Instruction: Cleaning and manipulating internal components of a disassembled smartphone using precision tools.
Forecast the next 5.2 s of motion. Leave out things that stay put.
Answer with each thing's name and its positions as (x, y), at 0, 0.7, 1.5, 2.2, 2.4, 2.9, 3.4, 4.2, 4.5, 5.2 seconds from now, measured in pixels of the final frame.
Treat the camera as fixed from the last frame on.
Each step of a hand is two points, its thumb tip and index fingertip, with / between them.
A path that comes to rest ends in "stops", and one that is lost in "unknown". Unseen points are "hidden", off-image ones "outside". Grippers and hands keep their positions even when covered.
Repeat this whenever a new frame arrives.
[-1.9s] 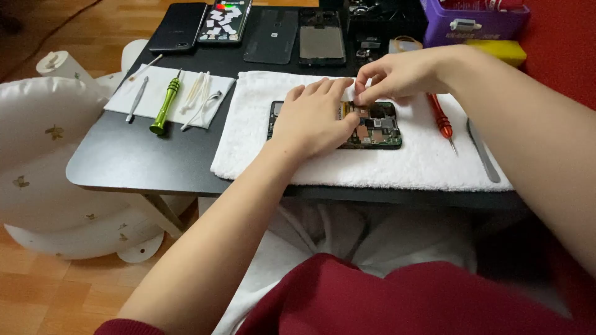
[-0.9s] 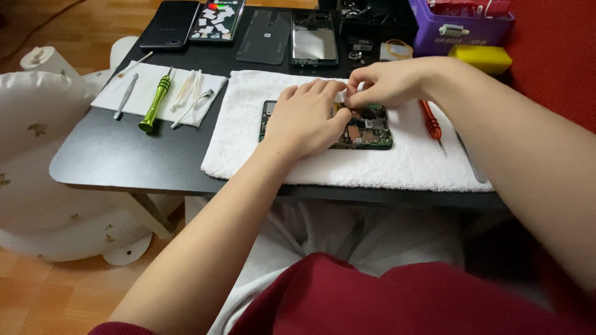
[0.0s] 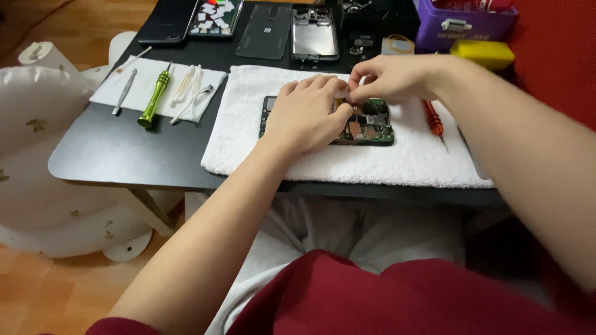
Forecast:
left hand: (346, 105)/(344, 96) (337, 100)/(345, 90) (335, 101)/(349, 108) (327, 100)/(336, 104) (328, 101)/(336, 105) (328, 102)/(335, 105) (327, 102)/(334, 107) (330, 102)/(337, 105) (331, 107)/(335, 106) (373, 129)/(338, 104)
right hand: (349, 100)/(356, 103) (353, 102)/(355, 100) (354, 101)/(356, 102) (353, 95)/(354, 101) (353, 98)/(355, 101) (352, 99)/(355, 102) (350, 99)/(355, 102) (349, 105)/(357, 104) (348, 105)/(355, 106) (356, 79)/(357, 98)

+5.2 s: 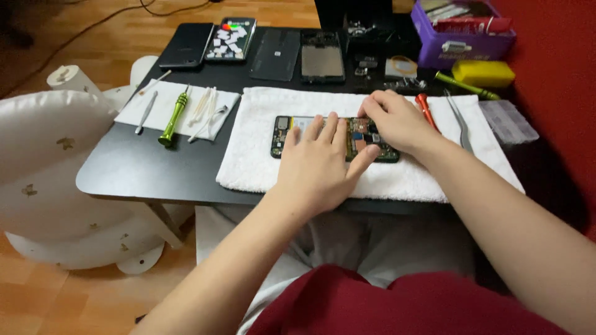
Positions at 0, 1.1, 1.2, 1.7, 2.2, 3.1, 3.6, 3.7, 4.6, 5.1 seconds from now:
tiny dark phone component: hidden hidden hidden hidden (368, 77) (385, 107) (380, 139) (379, 141) (381, 144) (383, 145)
left hand: (376, 147)/(343, 123) (346, 97)/(340, 84) (348, 96)/(343, 82) (345, 99)/(338, 80) (343, 99)/(335, 82) (345, 100)/(335, 84) (346, 103)/(335, 93) stops
right hand: (360, 100)/(362, 116) (366, 108)/(366, 111) (370, 88)/(371, 86) (373, 75)/(373, 75) (365, 79)/(375, 82) (392, 115)/(385, 109) (390, 143)/(380, 139) (389, 145)/(380, 143) (386, 148)/(383, 149) (384, 149)/(386, 149)

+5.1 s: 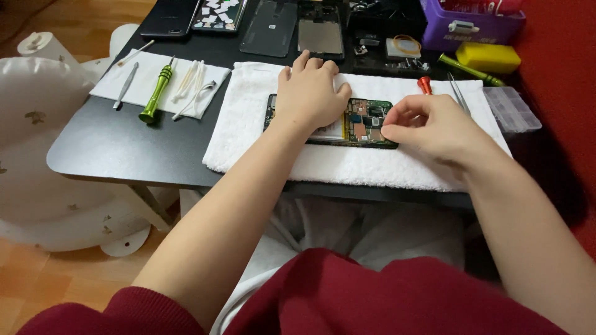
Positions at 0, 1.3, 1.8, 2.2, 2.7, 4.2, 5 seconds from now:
left hand: (344, 82)/(334, 73) (343, 83)/(334, 72) (343, 84)/(333, 72) (344, 83)/(334, 71) (343, 83)/(334, 72) (349, 80)/(335, 70) (366, 54)/(361, 48)
right hand: (384, 132)/(386, 133) (409, 138)/(387, 138) (399, 141)/(382, 129) (397, 143)/(381, 132) (397, 145)/(385, 139) (393, 140)/(381, 142) (382, 134)/(388, 144)

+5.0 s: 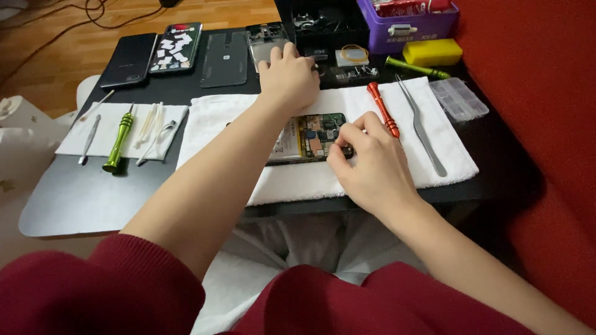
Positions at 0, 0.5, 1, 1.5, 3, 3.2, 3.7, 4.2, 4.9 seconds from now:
small black camera module with flex connector: hidden hidden hidden hidden (337, 137) (335, 137) (337, 137) (325, 134) (325, 135)
left hand: (316, 70)/(312, 65) (318, 67)/(329, 64) (324, 64)/(326, 55) (330, 64)/(331, 58) (327, 137)/(323, 134) (325, 139)/(322, 135) (323, 141)/(323, 133) (289, 127)/(312, 124) (298, 141)/(318, 133)
right hand: (335, 147)/(344, 154) (335, 146)/(343, 153) (333, 144)/(344, 150) (336, 146)/(343, 150) (341, 149)/(336, 135) (338, 151)/(338, 137) (340, 149)/(338, 133) (338, 148)/(336, 139) (340, 151)/(332, 138)

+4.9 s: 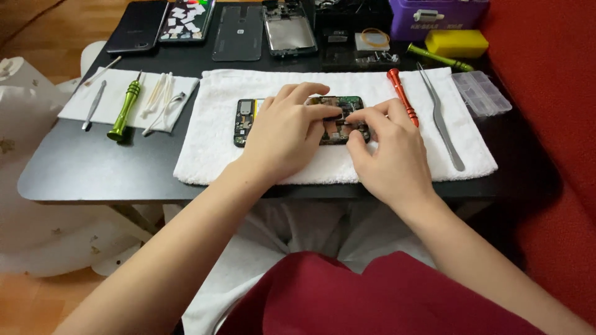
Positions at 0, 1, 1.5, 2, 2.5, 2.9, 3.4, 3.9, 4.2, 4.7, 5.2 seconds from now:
small black camera module with flex connector: (341, 119) (341, 124) (341, 125) (334, 118) stops
left hand: (313, 123)/(334, 117) (331, 130)/(334, 131) (334, 133)/(332, 133) (307, 127)/(327, 112) (314, 129)/(335, 126) (310, 120)/(334, 124) (315, 121)/(337, 109) (325, 118)/(337, 108) stops
right hand: (357, 136)/(350, 122) (357, 133)/(347, 126) (353, 135)/(347, 126) (347, 137)/(341, 128) (334, 124)/(345, 135) (332, 129)/(350, 135) (337, 125)/(339, 122) (336, 129)/(343, 131) (342, 127)/(342, 127) (339, 130)/(338, 132) (338, 132)/(336, 122)

